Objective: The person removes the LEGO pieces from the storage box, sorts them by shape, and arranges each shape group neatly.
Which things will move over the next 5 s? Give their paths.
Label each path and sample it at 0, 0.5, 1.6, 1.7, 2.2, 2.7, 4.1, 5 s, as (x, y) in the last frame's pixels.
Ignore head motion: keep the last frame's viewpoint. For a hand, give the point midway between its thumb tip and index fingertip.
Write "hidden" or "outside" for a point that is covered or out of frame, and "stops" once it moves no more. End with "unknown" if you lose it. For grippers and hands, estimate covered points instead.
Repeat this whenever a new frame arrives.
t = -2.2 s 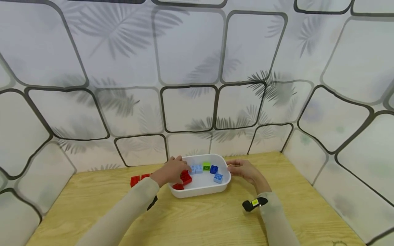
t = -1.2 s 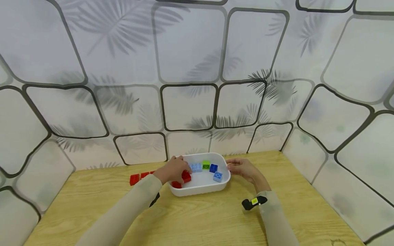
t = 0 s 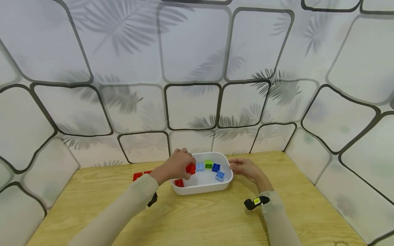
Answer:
red LEGO brick: (191, 169) (164, 159) (123, 173) (123, 174) (125, 176) (126, 178) hidden (128, 178)
left hand: (192, 171) (164, 159) (125, 175) (125, 176) (123, 181) (124, 183) (161, 166) (181, 181)

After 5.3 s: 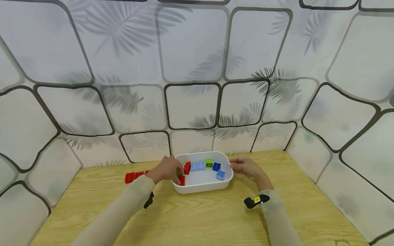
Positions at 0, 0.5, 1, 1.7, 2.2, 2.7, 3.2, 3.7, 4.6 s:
red LEGO brick: (182, 180) (183, 178) (183, 178) (183, 178) (183, 178) (183, 176) (176, 162) (156, 157) (128, 166)
left hand: (181, 180) (183, 178) (184, 179) (184, 178) (184, 179) (184, 178) (176, 164) (158, 158) (131, 168)

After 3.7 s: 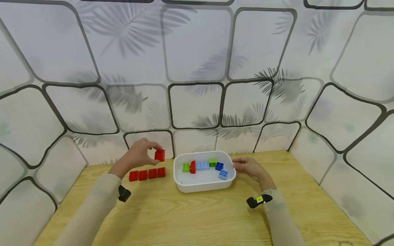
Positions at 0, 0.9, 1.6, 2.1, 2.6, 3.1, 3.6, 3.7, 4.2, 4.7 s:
red LEGO brick: (159, 156) (132, 164) (120, 172) (121, 176) (123, 176) stops
left hand: (161, 157) (135, 166) (122, 175) (122, 178) (125, 179) (125, 179) (125, 179) (125, 179) (126, 173) (151, 160)

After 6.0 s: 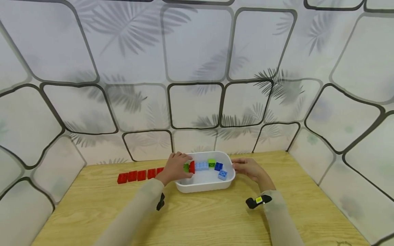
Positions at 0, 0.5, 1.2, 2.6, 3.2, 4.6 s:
red LEGO brick: (192, 167) (192, 167) (194, 168) (180, 158) (121, 166) (111, 177)
left hand: (193, 167) (194, 167) (195, 169) (181, 158) (124, 167) (115, 179)

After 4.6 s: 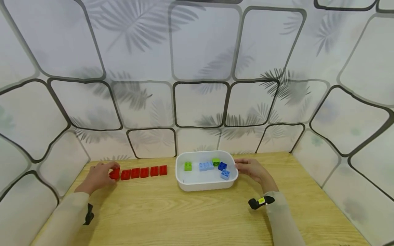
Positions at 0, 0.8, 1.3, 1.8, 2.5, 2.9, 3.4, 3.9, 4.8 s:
left hand: (118, 175) (120, 176) (119, 175) (119, 175) (119, 175) (119, 174) (122, 167) (153, 155) (191, 165)

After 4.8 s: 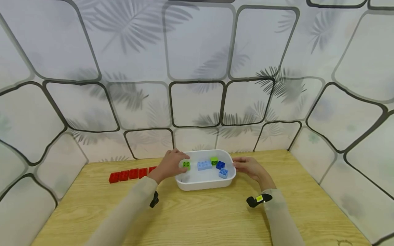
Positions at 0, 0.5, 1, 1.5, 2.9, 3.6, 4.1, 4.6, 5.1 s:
lime green square LEGO brick: (187, 165) (186, 166) (187, 166) (188, 167) (180, 160) (139, 170) (119, 180) (110, 186) (112, 187)
left hand: (189, 164) (189, 166) (189, 168) (189, 168) (182, 160) (142, 171) (123, 182) (115, 187) (115, 189)

